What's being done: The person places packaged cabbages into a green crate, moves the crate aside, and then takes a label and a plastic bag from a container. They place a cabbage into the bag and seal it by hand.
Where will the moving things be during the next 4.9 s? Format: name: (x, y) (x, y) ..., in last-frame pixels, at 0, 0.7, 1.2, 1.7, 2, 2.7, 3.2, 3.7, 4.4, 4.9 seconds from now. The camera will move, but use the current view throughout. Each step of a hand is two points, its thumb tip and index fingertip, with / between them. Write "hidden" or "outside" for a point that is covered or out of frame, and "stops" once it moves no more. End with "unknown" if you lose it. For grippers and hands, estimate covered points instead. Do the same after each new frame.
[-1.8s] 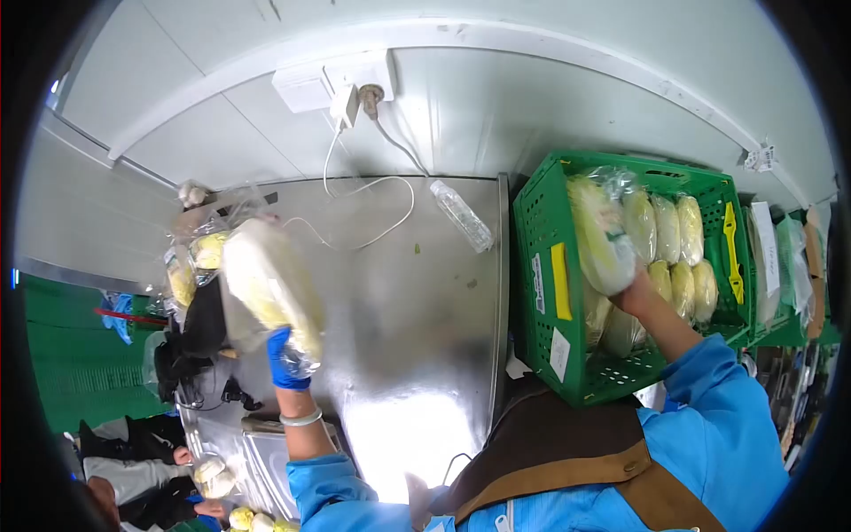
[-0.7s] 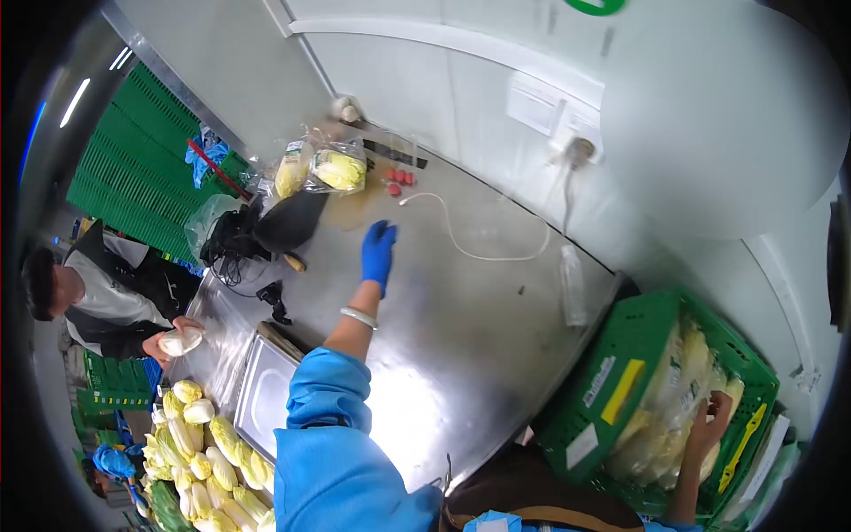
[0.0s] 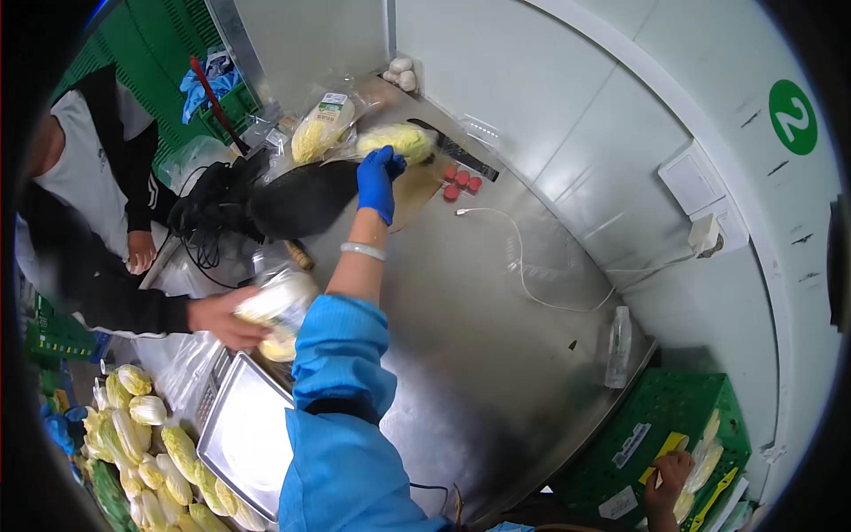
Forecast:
bagged napa cabbage: (396, 142) outside (733, 461) (710, 459) stops
bagged napa cabbage: (323, 128) (323, 128) (323, 128) (323, 128) (323, 128) (317, 132) (335, 134) (476, 315) (463, 320) (569, 394)
small red fruit: hidden (530, 311) (530, 311) (496, 286) hidden hidden hidden hidden hidden hidden
small red fruit: hidden (578, 233) (578, 233) (578, 233) (578, 233) (526, 180) (497, 204) (497, 204) (497, 204) hidden
left hand: (391, 150)/(393, 153) (653, 512)/(659, 494) (526, 343)/(516, 325) (495, 291)/(496, 278) (482, 245)/(490, 234) (380, 136)/(353, 110) (320, 112)/(319, 115) (398, 218)/(408, 203) (338, 130)/(327, 99) (342, 460)/(324, 432)
right hand: (655, 476)/(656, 470) outside/(660, 489) (720, 480)/(737, 465) (669, 441)/(679, 416) (564, 263)/(560, 249) (524, 191)/(520, 175) (435, 248)/(425, 230) (516, 293)/(475, 300) (506, 309)/(474, 312) (642, 377)/(613, 379)

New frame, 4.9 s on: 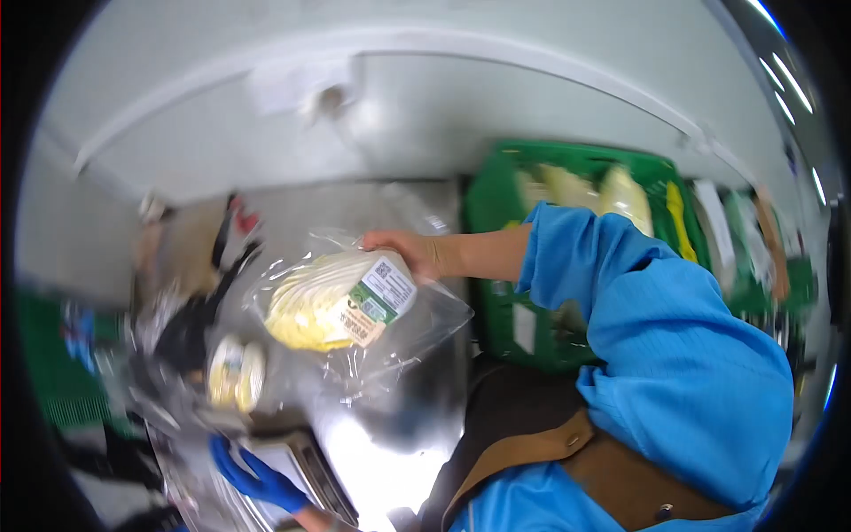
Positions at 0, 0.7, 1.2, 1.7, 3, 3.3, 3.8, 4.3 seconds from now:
bagged napa cabbage: (339, 301) (631, 214) (647, 222) (647, 222) (647, 222) (647, 222) hidden hidden
empty clear plastic bag: hidden (458, 390) (630, 315) (627, 390) outside outside outside outside
printed product label: hidden hidden hidden (646, 401) outside outside stops
left hand: (236, 450)/(217, 440) (439, 408)/(424, 387) (655, 356)/(659, 341) (628, 436)/(608, 421) outside outside outside outside
right hand: (363, 241)/(352, 262) (649, 224)/(638, 222) (659, 321)/(637, 311) (660, 361)/(642, 360) outside outside stops

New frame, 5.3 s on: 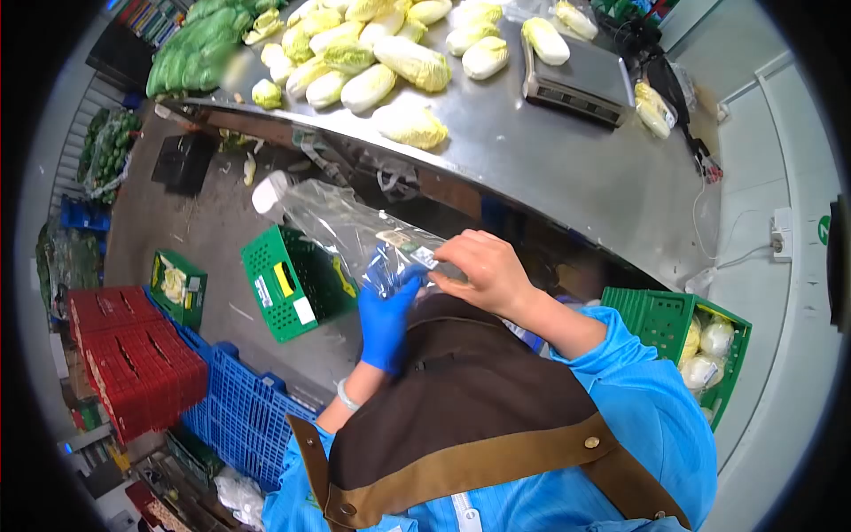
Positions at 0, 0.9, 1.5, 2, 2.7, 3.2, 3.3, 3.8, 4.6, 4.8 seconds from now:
empty clear plastic bag: (356, 233) (351, 239) (354, 239) (367, 261) (384, 247) (365, 247) (361, 245) (380, 230) (387, 266) (368, 293)
printed product label: (410, 247) (396, 259) (408, 262) (404, 266) (436, 253) (415, 260) (415, 260) (422, 225) (444, 248) (463, 213)
left hand: (414, 281)/(391, 249) (404, 297)/(377, 259) (415, 303)/(389, 262) (411, 302)/(398, 270) (425, 305)/(412, 270) (401, 303)/(384, 273) (398, 302)/(381, 273) (352, 285)/(381, 261) (383, 306)/(395, 306) (355, 318)/(368, 319)
right hand: (441, 275)/(444, 260) (447, 268)/(450, 262) (436, 281)/(437, 273) (421, 285)/(432, 272) (444, 245)/(452, 243) (436, 259)/(432, 250) (439, 264)/(433, 249) (436, 238)/(443, 238) (458, 241)/(465, 243) (491, 215)/(494, 216)

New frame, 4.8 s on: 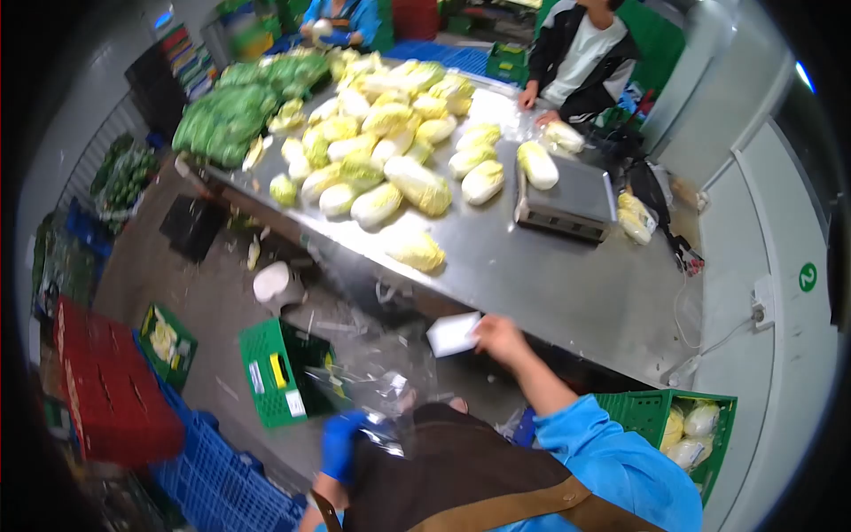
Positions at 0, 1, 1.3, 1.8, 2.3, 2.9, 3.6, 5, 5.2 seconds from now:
empty clear plastic bag: (366, 399) (357, 287) hidden hidden hidden hidden hidden hidden hidden
printed product label: (455, 334) (372, 333) (357, 319) (304, 259) (250, 294) (182, 312) (201, 263) (235, 293) (233, 287)
left hand: (352, 419)/(364, 421) (359, 292)/(372, 288) (367, 287)/(367, 295) (286, 302)/(287, 298) (251, 304)/(245, 300) (180, 315)/(176, 316) (197, 266)/(199, 265) (231, 296)/(234, 294) (230, 290)/(232, 288)
right hand: (480, 336)/(482, 337) (381, 333)/(387, 338) (367, 317)/(376, 322) (317, 271)/(316, 264) (257, 301)/(254, 295) (213, 269)/(216, 263) (222, 229)/(224, 224) (243, 187)/(245, 188) (245, 185)/(247, 186)

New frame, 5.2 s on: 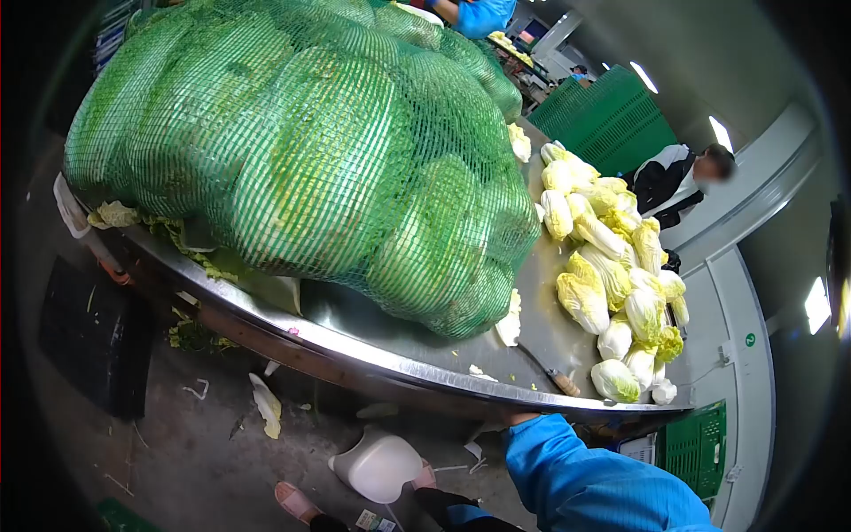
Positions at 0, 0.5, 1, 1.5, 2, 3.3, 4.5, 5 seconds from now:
printed product label: (376, 523) (370, 525) outside outside outside (346, 524) (318, 517) (266, 498)
white foam box: hidden hidden (288, 315) (289, 370) (264, 362) stops
bundle of clear plastic bags: hidden hidden hidden (301, 350) (301, 350) (301, 350) (322, 418) (323, 417)
left hand: (380, 531)/(370, 523) outside/(366, 528) outside outside outside/(365, 531) outside/(345, 527) (329, 528)/outside (282, 515)/(277, 505)
right hand: (467, 372)/(465, 370) (410, 367)/(411, 361) (339, 335)/(346, 329) (317, 419)/(329, 416) (329, 348)/(341, 325) (312, 355)/(318, 326) (366, 492)/(352, 487) (361, 481)/(365, 468)

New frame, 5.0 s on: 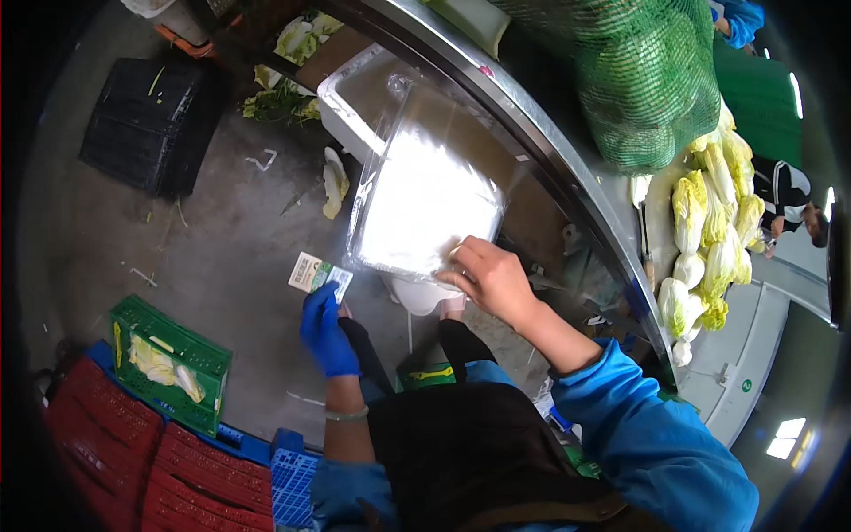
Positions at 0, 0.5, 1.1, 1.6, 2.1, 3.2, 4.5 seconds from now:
printed product label: (320, 277) (315, 245) (370, 176) (752, 216) (781, 353) (724, 252) (725, 296)
bundle of clear plastic bags: (428, 193) (435, 197) (644, 276) (718, 323) (650, 325) (676, 279) (682, 272)
left hand: (331, 301)/(330, 287) (325, 266)/(327, 254) (423, 260)/(407, 204) (707, 312)/(756, 240) (732, 442)/(773, 350) (696, 297)/(720, 254) (683, 345)/(728, 307)
right hand: (447, 277)/(459, 263) (419, 263)/(399, 224) (727, 317)/(729, 260) (753, 347)/(759, 298) (708, 294)/(702, 274) (662, 319)/(647, 333) (659, 311)/(665, 298)

